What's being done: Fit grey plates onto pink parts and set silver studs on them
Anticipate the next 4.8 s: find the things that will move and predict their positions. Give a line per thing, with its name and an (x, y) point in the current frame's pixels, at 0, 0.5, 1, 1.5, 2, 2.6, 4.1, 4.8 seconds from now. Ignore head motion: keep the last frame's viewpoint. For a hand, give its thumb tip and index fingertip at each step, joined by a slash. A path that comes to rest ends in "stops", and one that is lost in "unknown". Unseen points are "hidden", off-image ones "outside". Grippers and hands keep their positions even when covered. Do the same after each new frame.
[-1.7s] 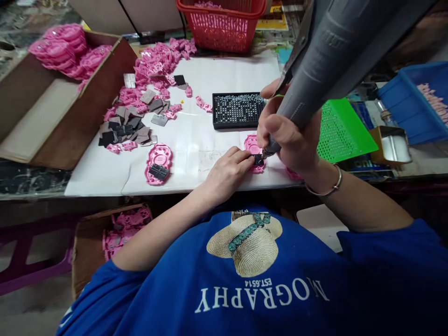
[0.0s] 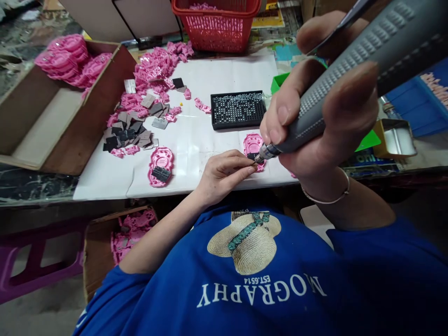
grey electric screwdriver: (357, 75) (330, 87) (318, 89) (358, 64) (352, 76) (330, 84) outside outside

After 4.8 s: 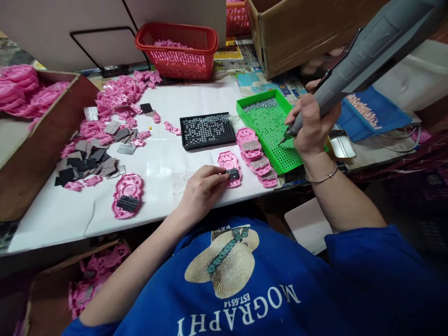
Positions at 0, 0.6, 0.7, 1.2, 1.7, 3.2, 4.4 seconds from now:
grey electric screwdriver: (357, 63) (341, 81) (304, 111) (245, 123) (250, 116) (352, 57) (231, 111)
left hand: (229, 182)/(231, 179) (226, 181)/(227, 165) (224, 181)/(225, 160) (223, 181)/(224, 159) (223, 180)/(226, 164) (225, 182)/(224, 156) (224, 181)/(209, 141)
right hand: (303, 96)/(311, 89) (320, 77)/(320, 69) (313, 81)/(295, 64) (218, 148)/(218, 125) (213, 160)/(219, 146) (296, 96)/(304, 85) (209, 139)/(207, 118)

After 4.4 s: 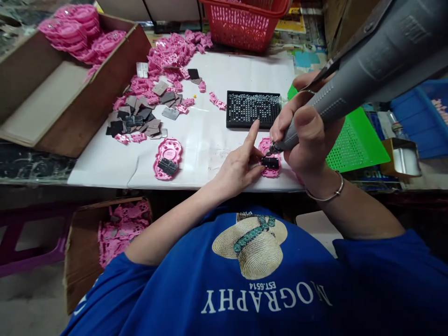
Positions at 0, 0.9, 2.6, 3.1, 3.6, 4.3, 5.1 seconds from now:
grey electric screwdriver: (354, 77) (342, 67) hidden hidden hidden outside (419, 98)
pink plastic shell with dark plate: (270, 158) (269, 160) (275, 151) stops
pink plastic shell with dark plate: (167, 160) (167, 160) (218, 157) (250, 161) stops
left hand: (262, 167)/(260, 120) (262, 167)/(263, 122) (225, 174)/(200, 133) (253, 176)/(256, 161) (250, 173)/(250, 166) (251, 172)/(255, 160) (253, 172)/(253, 165)
right hand: (298, 112)/(302, 84) (273, 123)/(276, 117) unknown

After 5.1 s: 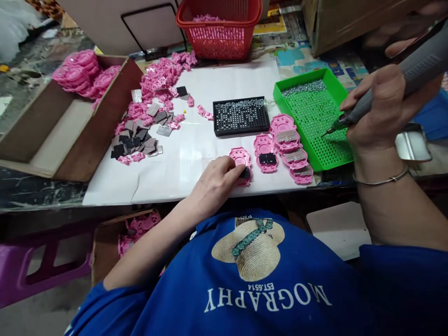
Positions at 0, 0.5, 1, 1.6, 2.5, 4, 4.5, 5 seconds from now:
grey electric screwdriver: (399, 82) hidden hidden (306, 101) outside outside (335, 108) (289, 104)

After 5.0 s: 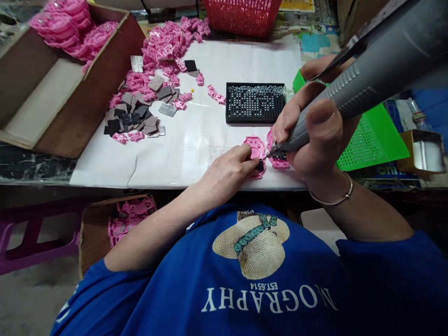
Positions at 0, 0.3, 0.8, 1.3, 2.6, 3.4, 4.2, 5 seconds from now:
grey electric screwdriver: (357, 84) (357, 82) (388, 59) hidden outside (362, 101) hidden outside
right hand: (305, 104)/(305, 79) (297, 108)/(303, 78) (321, 103)/(319, 68) outside unknown

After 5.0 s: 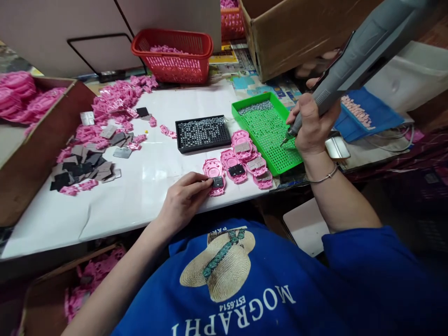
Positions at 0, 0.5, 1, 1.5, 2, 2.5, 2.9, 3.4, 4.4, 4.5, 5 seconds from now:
grey electric screwdriver: (351, 65) (356, 56) (214, 135) (206, 130) (230, 95) (357, 55) (333, 70) (334, 67) (189, 136) (182, 136) (182, 149)
pink plastic shell with dark plate: (214, 176) (214, 177) (211, 179) (209, 181) (210, 179) (214, 177) (214, 177) (214, 177) (207, 180) stops
left hand: (212, 190)/(218, 184) (211, 189)/(217, 184) (207, 190)/(208, 166) (206, 190)/(205, 163) (207, 190)/(202, 158) (207, 190)/(197, 158) (206, 190)/(196, 159) (208, 190)/(198, 158) (206, 191)/(195, 154) (205, 190)/(194, 153) (205, 191)/(186, 150)
right hand: (299, 97)/(311, 87) (304, 86)/(318, 76) (192, 161)/(190, 131) (182, 166)/(183, 138) (192, 156)/(193, 128) (298, 99)/(300, 87) (286, 110)/(283, 99) (280, 116)/(283, 102) (185, 96)/(169, 100) (185, 84)/(164, 102) (175, 159)/(172, 132)

